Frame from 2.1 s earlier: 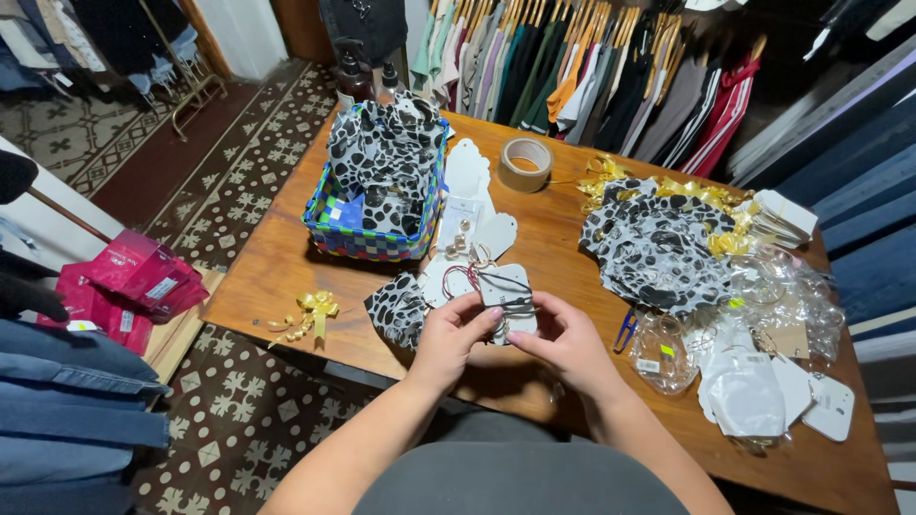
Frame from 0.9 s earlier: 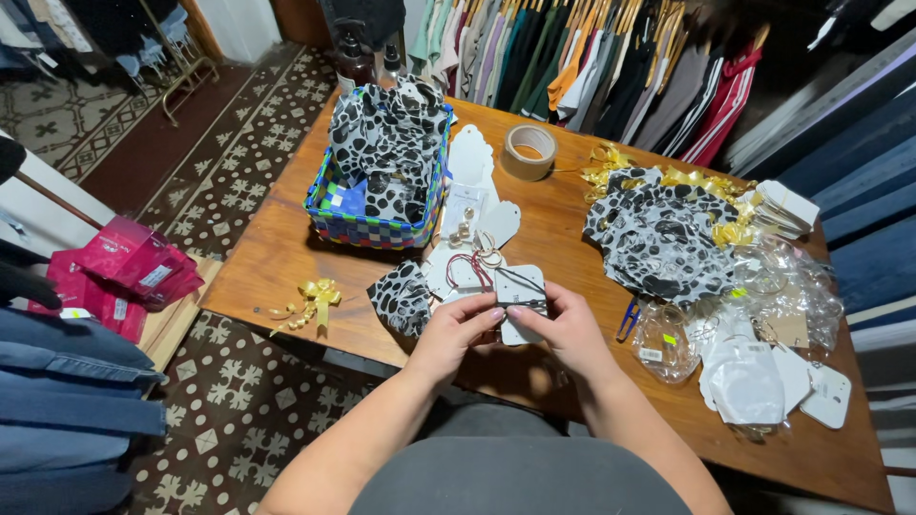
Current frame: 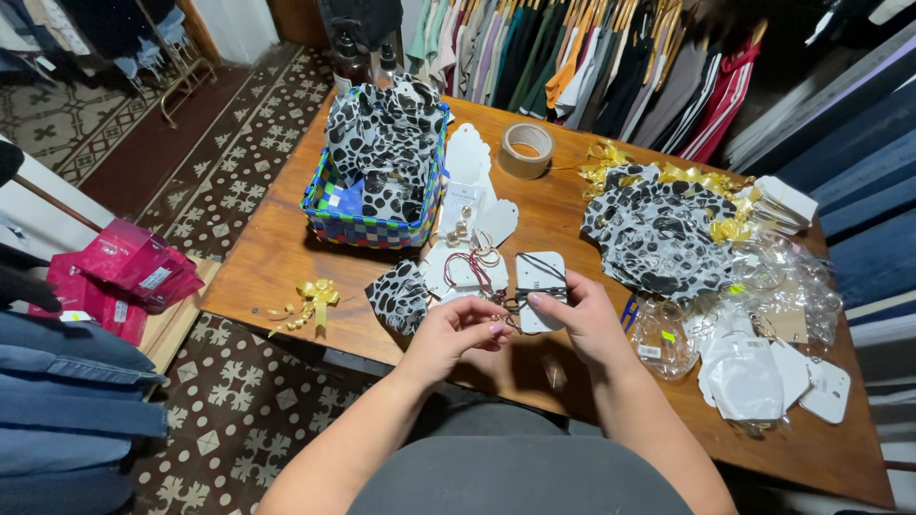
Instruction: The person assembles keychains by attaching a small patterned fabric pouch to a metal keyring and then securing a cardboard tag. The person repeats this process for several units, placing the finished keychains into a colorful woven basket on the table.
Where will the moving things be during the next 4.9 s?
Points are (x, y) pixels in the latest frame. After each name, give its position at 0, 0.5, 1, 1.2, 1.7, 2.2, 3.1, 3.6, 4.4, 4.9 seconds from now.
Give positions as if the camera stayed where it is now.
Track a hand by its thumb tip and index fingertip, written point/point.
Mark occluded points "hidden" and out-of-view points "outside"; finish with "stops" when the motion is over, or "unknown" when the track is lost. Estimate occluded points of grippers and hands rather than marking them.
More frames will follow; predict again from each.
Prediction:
white card with black cord jewelry: (541, 290) (527, 304) (527, 310) (513, 320) (492, 331) (463, 337) (482, 333) (480, 328) (492, 322) (468, 329)
black-spotted patterned pouch: (398, 296) (398, 296) (395, 288) (394, 283) (394, 295) (431, 290) (423, 299) (449, 295) (458, 282) (448, 301)
left hand: (500, 327)/(506, 312) (499, 318)/(500, 300) (453, 324)/(454, 303) (419, 326)/(430, 299) (398, 317)/(403, 300) (436, 303)/(433, 298) (484, 326)/(485, 322) (463, 318)/(464, 314) (482, 330)/(485, 323) (459, 311)/(461, 313)
right hand: (525, 297)/(531, 291) (509, 315)/(517, 308) (509, 321)/(515, 316) (500, 332)/(506, 327) (477, 342)/(482, 335) (458, 356)/(488, 345) (477, 324)/(477, 320) (483, 328)/(487, 307) (499, 311)/(502, 313) (470, 329)/(466, 325)

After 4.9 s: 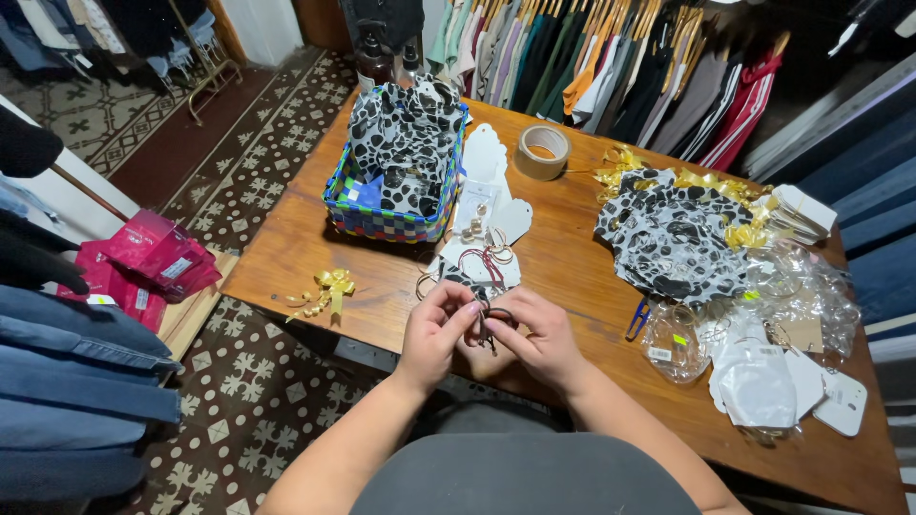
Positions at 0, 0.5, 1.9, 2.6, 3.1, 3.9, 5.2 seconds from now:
black-spotted patterned pouch: (465, 292) (444, 294) (464, 317) (463, 328) (476, 312) (480, 323) (480, 355)
left hand: (475, 303)/(477, 305) (501, 325)/(499, 325) (451, 299)/(450, 291) (473, 321)/(448, 265) (474, 342)/(483, 329) (462, 341)/(473, 328) (458, 340)/(463, 368)
right hand: (485, 320)/(482, 316) (491, 322)/(499, 329) (477, 317)/(477, 307) (479, 322)/(477, 322) (485, 334)/(494, 316) (500, 342)/(500, 333) (518, 345)/(525, 342)

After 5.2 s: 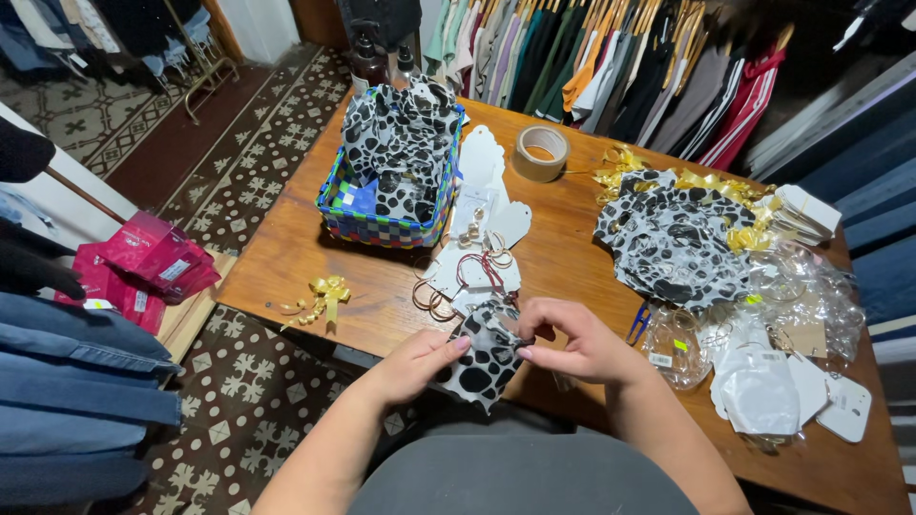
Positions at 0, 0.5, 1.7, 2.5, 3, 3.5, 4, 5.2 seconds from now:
black-spotted patterned pouch: (481, 358) (480, 356) (499, 334) (494, 347) (490, 358) (484, 372) (479, 383) (475, 379)
left hand: (458, 341)/(463, 370) (460, 346)/(465, 366) (472, 349)/(479, 337) (467, 349)/(481, 351) (458, 349)/(475, 362) (458, 357)/(469, 376) (457, 367)/(463, 394) (460, 361)/(466, 387)
right hand: (519, 349)/(526, 345) (521, 347)/(537, 342) (529, 324)/(530, 301) (521, 352)/(532, 347) (530, 369)/(535, 360) (525, 384)/(530, 372) (557, 364)/(571, 367) (542, 382)/(557, 374)

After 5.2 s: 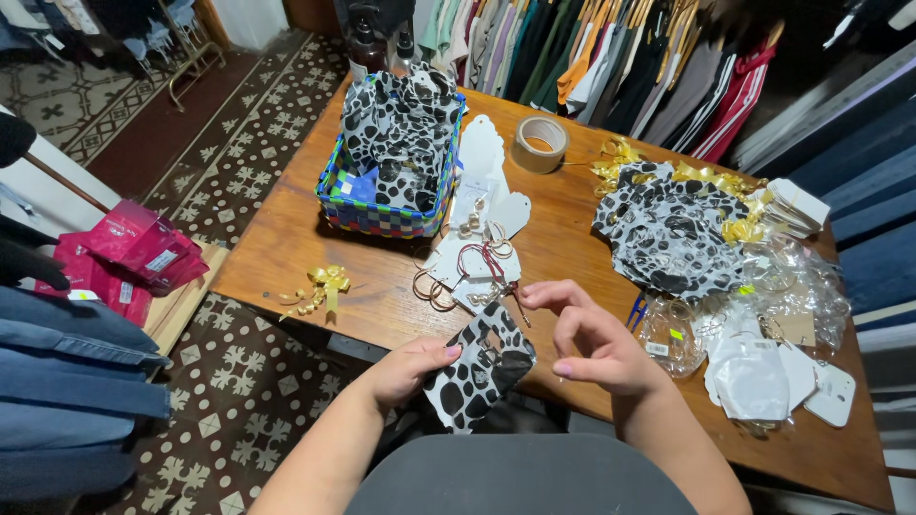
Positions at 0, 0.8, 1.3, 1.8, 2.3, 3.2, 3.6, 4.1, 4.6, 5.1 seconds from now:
black-spotted patterned pouch: (479, 368) (435, 341) (386, 143) (373, 144) hidden hidden hidden hidden hidden hidden
black-spotted patterned pouch: hidden hidden hidden hidden hidden (619, 254) (636, 266) (529, 292) (515, 308) (484, 316)
left hand: (464, 350)/(470, 376) (415, 328)/(438, 327) (301, 218)/(293, 193) (324, 215)/(323, 193) (351, 221)/(355, 201) (485, 284)/(494, 277) (500, 302)/(509, 295) (533, 306)/(527, 302) (514, 317)/(508, 322) (484, 357)/(472, 351)
right hand: (551, 369)/(565, 361) (458, 311)/(456, 307) (378, 160)/(385, 143) (372, 148)/(372, 133) (491, 139)/(494, 112) (598, 259)/(616, 260) (619, 254)/(617, 257) (529, 323)/(530, 319) (527, 310)/(529, 315) (493, 337)/(491, 308)

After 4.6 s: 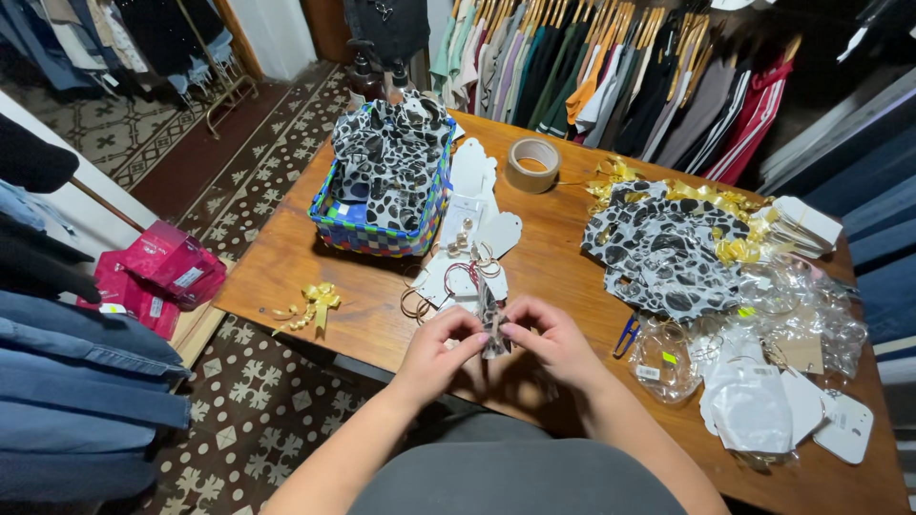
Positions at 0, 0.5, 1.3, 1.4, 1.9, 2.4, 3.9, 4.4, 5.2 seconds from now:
black-spotted patterned pouch: (491, 325) (464, 332) (417, 341) (419, 342) (427, 341) (442, 345) (460, 272) (453, 275) (427, 314)
earring card in clear packet: (462, 225) (462, 225) (462, 225) (462, 225) (459, 231) (454, 321) (484, 330) (479, 335) (472, 339)
left hand: (489, 334)/(484, 339) (462, 374)/(450, 367) (398, 346)/(405, 327) (404, 347)/(410, 330) (402, 334)/(403, 324) (420, 322)/(425, 302) (457, 325)/(455, 317) (455, 321)/(447, 315) (473, 341)/(458, 329)
right hand: (502, 327)/(505, 333) (474, 353)/(472, 325) (455, 247)/(469, 215) (458, 244)/(470, 191) (462, 237)/(471, 217) (466, 324)/(494, 328) (489, 320)/(495, 338) (483, 324)/(484, 338) (472, 342)/(472, 334)

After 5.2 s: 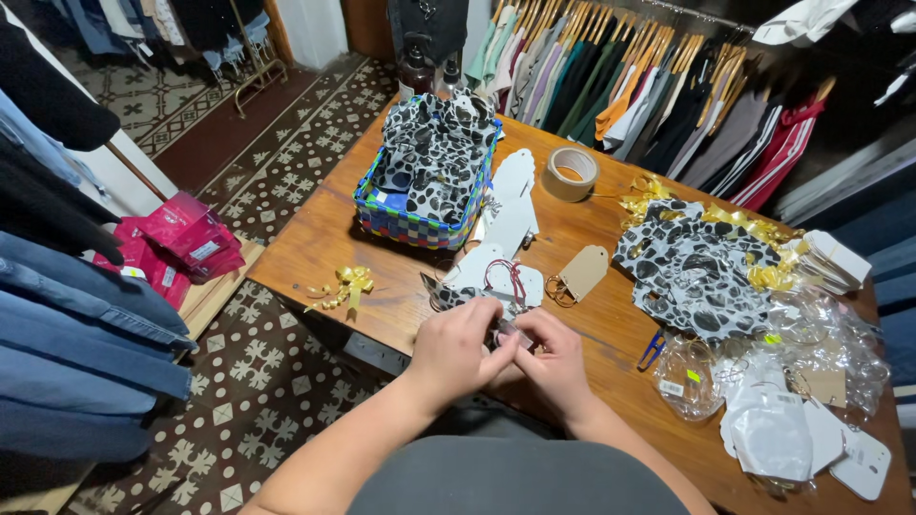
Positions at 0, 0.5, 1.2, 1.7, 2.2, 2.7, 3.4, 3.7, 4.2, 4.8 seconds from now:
black-spotted patterned pouch: (465, 303) (509, 320) (471, 336) (456, 290) (432, 295) (409, 286) (389, 285) (381, 205) (430, 181) (434, 181)
left hand: (511, 333)/(498, 320) (521, 337)/(513, 341) (475, 307)/(477, 313) (453, 285)/(454, 288) (424, 277)/(423, 276) (399, 269)/(397, 271) (361, 267)/(351, 273) (359, 181)/(351, 189) (414, 150)/(412, 156) (436, 194)/(425, 161)
right hand: (504, 335)/(506, 328) (505, 337)/(517, 345) (480, 373)/(479, 343) (465, 325)/(473, 318) (443, 311)/(449, 315) (424, 301)/(425, 310) (426, 280)/(432, 297) (430, 197)/(431, 209) (447, 186)/(450, 164) (609, 268)/(637, 245)

